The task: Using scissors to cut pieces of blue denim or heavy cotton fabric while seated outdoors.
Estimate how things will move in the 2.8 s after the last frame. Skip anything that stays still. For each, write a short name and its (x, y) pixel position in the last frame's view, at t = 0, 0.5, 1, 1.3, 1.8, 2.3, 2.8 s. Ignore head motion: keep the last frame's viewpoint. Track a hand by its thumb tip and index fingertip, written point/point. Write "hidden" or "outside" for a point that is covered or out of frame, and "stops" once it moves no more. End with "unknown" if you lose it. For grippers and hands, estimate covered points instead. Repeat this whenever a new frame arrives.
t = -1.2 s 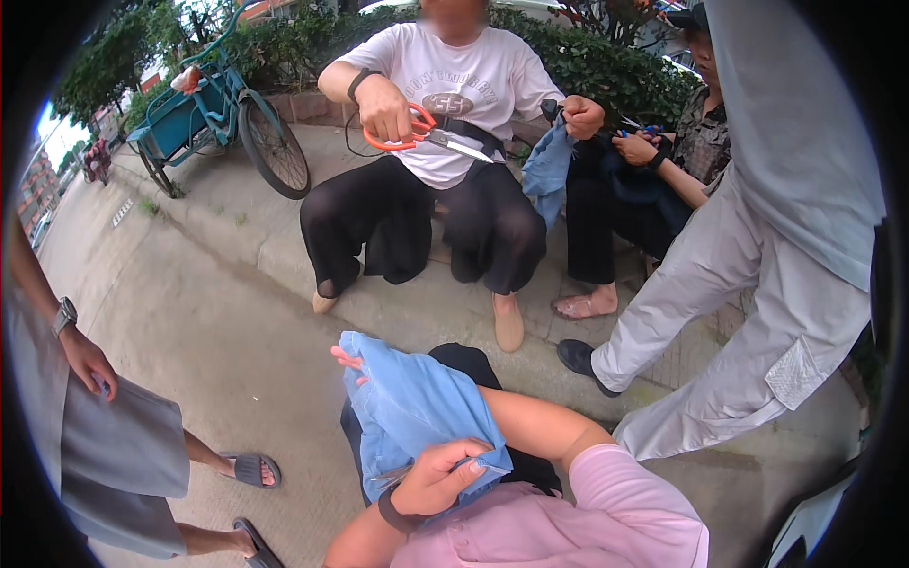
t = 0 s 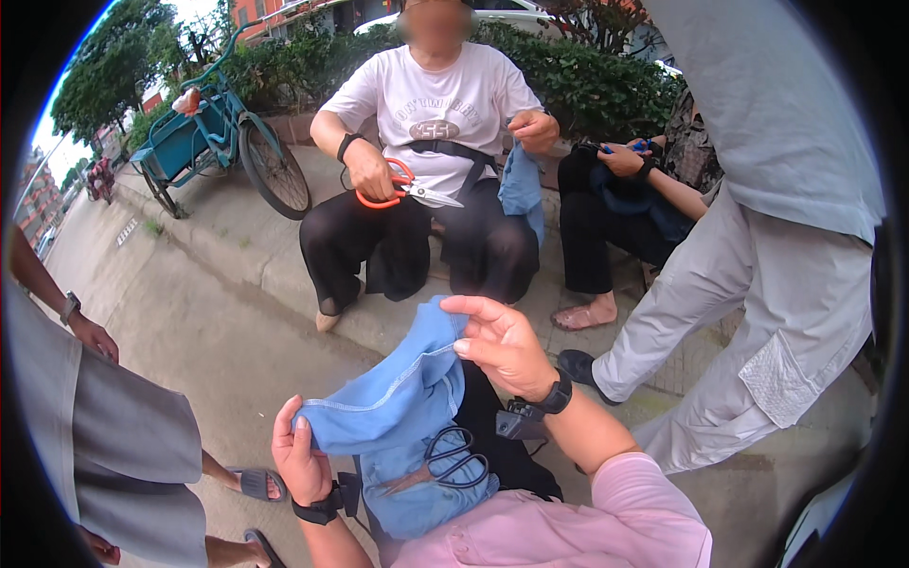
light blue denim garment: (405, 405) (392, 401) (402, 421) (405, 421) (414, 424) (404, 424) (401, 417)
black-handled rusty scissors: (430, 470) (430, 470) (430, 470) (430, 470) (432, 472) (481, 442) (448, 445)
left hand: (299, 421)/(292, 399) (295, 425)/(280, 399) (328, 453)/(331, 432) (349, 457)/(348, 433) (359, 431)/(356, 424) (357, 430)/(358, 429) (367, 427)/(366, 414)
right hand: (457, 348)/(444, 308) (468, 345)/(451, 307) (475, 343)/(458, 334) (476, 350)/(465, 332) (470, 468)/(448, 458) (499, 462)/(493, 443) (463, 449)/(464, 469)

